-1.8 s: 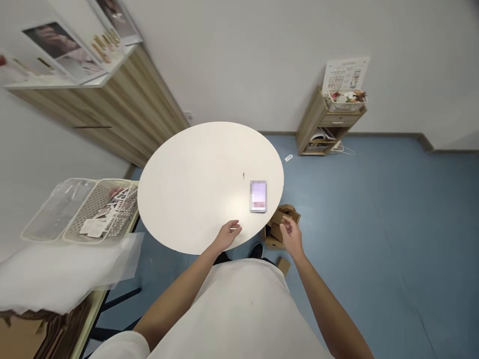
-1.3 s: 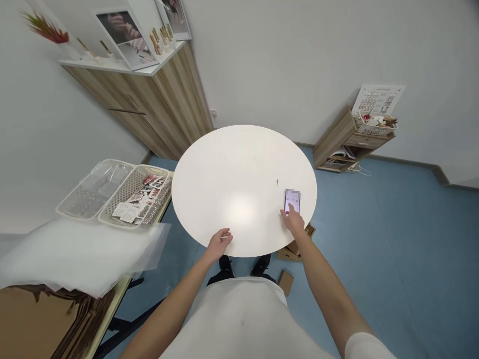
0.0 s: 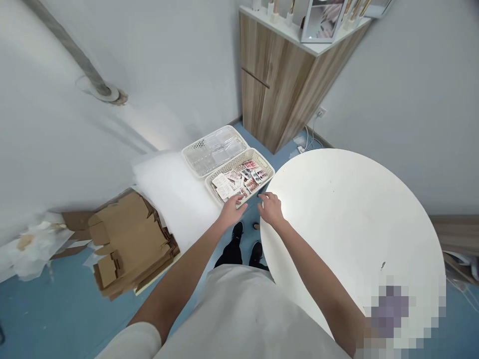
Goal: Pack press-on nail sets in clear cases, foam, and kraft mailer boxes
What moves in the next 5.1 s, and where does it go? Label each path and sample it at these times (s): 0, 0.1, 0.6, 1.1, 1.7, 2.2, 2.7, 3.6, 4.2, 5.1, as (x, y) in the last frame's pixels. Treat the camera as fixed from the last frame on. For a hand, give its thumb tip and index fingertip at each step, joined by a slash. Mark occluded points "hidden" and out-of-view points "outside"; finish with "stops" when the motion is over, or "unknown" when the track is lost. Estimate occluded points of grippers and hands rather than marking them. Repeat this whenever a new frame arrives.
white card of dark press-on nails: hidden hidden (254, 179) (250, 179) (248, 179) (285, 209) (332, 284) (343, 305) (337, 278) (322, 265)
left hand: (248, 204)/(245, 196) (250, 194)/(247, 186) (248, 181)/(249, 175) (244, 183)/(246, 179) (243, 182)/(242, 176) (277, 209)/(275, 202) (335, 274)/(329, 253) (348, 294)/(343, 288) (335, 277)/(330, 267) (309, 271)/(318, 248)
right hand: (261, 205)/(258, 196) (258, 198)/(252, 190) (248, 190)/(248, 178) (249, 187)/(251, 180) (248, 188)/(249, 183) (293, 223)/(295, 213) (347, 289)/(339, 284) (358, 304)/(348, 295) (341, 294)/(348, 283) (318, 277)/(325, 262)

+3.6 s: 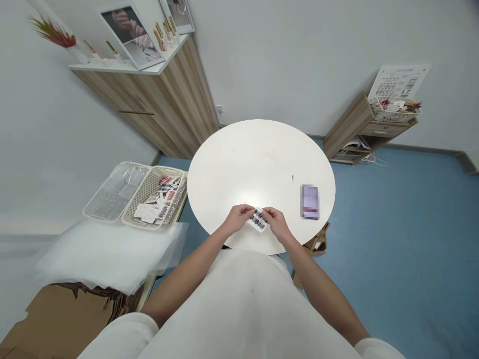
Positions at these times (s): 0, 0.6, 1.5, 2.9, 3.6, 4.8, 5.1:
white card of dark press-on nails: (258, 220) (247, 207) (237, 207) (202, 195) (202, 191) stops
left hand: (254, 211)/(256, 210) (243, 208)/(243, 204) (231, 218)/(230, 199) (197, 211)/(200, 201) (198, 207)/(200, 195) (185, 248)/(182, 239) (164, 260)/(164, 249)
right hand: (264, 212)/(261, 212) (252, 215)/(258, 205) (240, 218)/(240, 204) (202, 213)/(204, 204) (203, 209)/(205, 198) (207, 245)/(203, 231) (181, 258)/(177, 245)

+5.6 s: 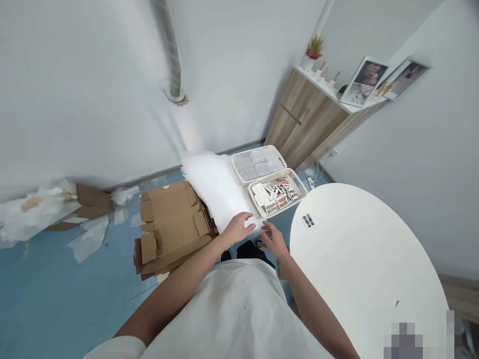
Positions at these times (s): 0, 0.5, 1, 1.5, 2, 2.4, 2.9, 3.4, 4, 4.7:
clear hinged plastic case: hidden hidden (254, 170) (254, 168) (269, 200) (301, 249) (357, 288) (371, 299) (373, 298) (380, 305)
left hand: (255, 226)/(254, 216) (260, 188)/(259, 183) (254, 173)/(249, 172) (251, 168)/(251, 169) (261, 200)/(261, 198) (295, 245)/(290, 235) (351, 283)/(343, 270) (364, 297)/(354, 277) (360, 303)/(374, 283) (366, 310)/(381, 292)
right hand: (262, 233)/(262, 222) (263, 187)/(266, 178) (254, 182)/(254, 174) (257, 175)/(258, 170) (279, 209)/(278, 202) (315, 261)/(315, 253) (366, 304)/(371, 293) (382, 316)/(380, 317) (382, 316)/(377, 317) (379, 329)/(394, 313)

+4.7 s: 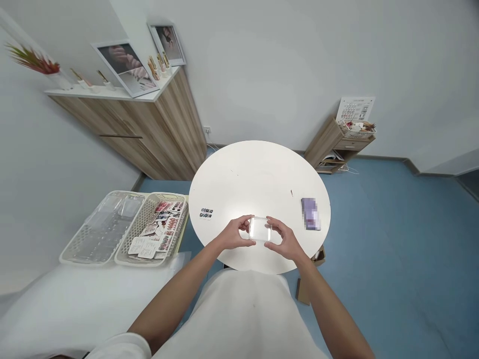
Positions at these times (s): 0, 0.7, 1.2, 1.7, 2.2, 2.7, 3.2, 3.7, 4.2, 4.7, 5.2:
clear hinged plastic case: (260, 228) (266, 232) (270, 228) (269, 228) (269, 230) (261, 230) (261, 234) (262, 232) (262, 220) stops
left hand: (255, 244)/(257, 218) (263, 248)/(262, 221) (270, 243)/(264, 219) (263, 235)/(262, 229) (263, 242)/(262, 238) (257, 242)/(254, 237) (255, 249)/(254, 241) (257, 250)/(253, 242) (259, 240)/(255, 231) (258, 241)/(255, 231) (228, 235)/(227, 228)
right hand: (267, 245)/(268, 223) (274, 248)/(274, 227) (284, 226)/(279, 221) (279, 235)/(277, 223) (278, 218)/(275, 234) (271, 241)/(270, 235) (267, 247)/(268, 242) (270, 246)/(269, 243) (271, 232)/(268, 237) (270, 235)/(267, 231) (244, 233)/(244, 220)

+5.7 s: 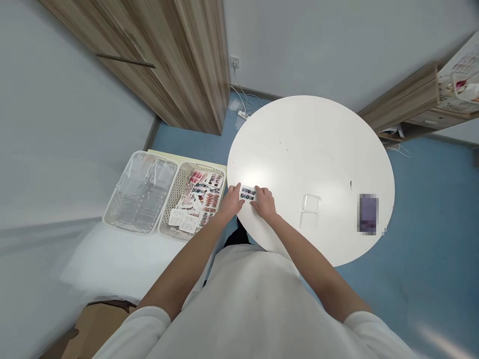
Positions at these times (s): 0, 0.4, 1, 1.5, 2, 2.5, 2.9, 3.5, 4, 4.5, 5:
white card of dark press-on nails: (248, 193) (248, 194) (272, 209) (312, 224) (313, 221) (312, 220) (314, 220) (314, 225) (321, 242) (319, 267) (321, 275)
clear hinged plastic case: (310, 211) (310, 211) (310, 211) (310, 211) (310, 211) (310, 211) (310, 211) (309, 216) (316, 228) (315, 248) (318, 255)
left hand: (244, 202)/(241, 185) (244, 201)/(244, 186) (264, 216)/(267, 198) (302, 231)/(304, 213) (302, 228)/(304, 210) (301, 228)/(304, 211) (304, 229)/(299, 208) (304, 227)/(298, 216) (310, 235)/(304, 225) (309, 256)/(302, 244) (310, 262)/(306, 249)
right hand: (253, 202)/(255, 188) (253, 201)/(254, 188) (275, 218)/(278, 199) (311, 232)/(314, 216) (311, 229)/(312, 213) (310, 230)/(312, 214) (314, 232)/(318, 211) (320, 227)/(315, 216) (329, 243)/(325, 228) (328, 265)/(325, 247) (335, 263)/(327, 249)

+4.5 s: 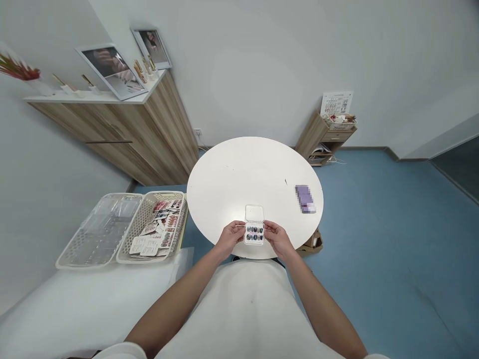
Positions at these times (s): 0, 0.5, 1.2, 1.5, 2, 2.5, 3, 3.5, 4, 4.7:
white card of dark press-on nails: (254, 233) (256, 237) (260, 240) (264, 235) (284, 233) (289, 232) (293, 230) (292, 231) (288, 230) (247, 221)
clear hinged plastic case: (254, 224) (256, 227) (260, 239) (264, 235) (283, 233) (288, 232) (291, 230) (291, 231) (287, 230) (247, 222)
left hand: (246, 228)/(245, 226) (247, 232)/(248, 227) (251, 235)/(252, 231) (254, 232)/(255, 228) (274, 230)/(273, 226) (278, 230)/(278, 226) (290, 235)/(288, 230) (291, 237)/(289, 235) (287, 237)/(286, 235) (247, 233)/(239, 223)
right hand: (264, 232)/(263, 222) (265, 226)/(263, 221) (272, 233)/(270, 230) (278, 231)/(272, 225) (297, 234)/(289, 227) (302, 234)/(293, 227) (303, 233)/(297, 225) (301, 232)/(296, 225) (296, 232)/(291, 225) (255, 227)/(254, 217)

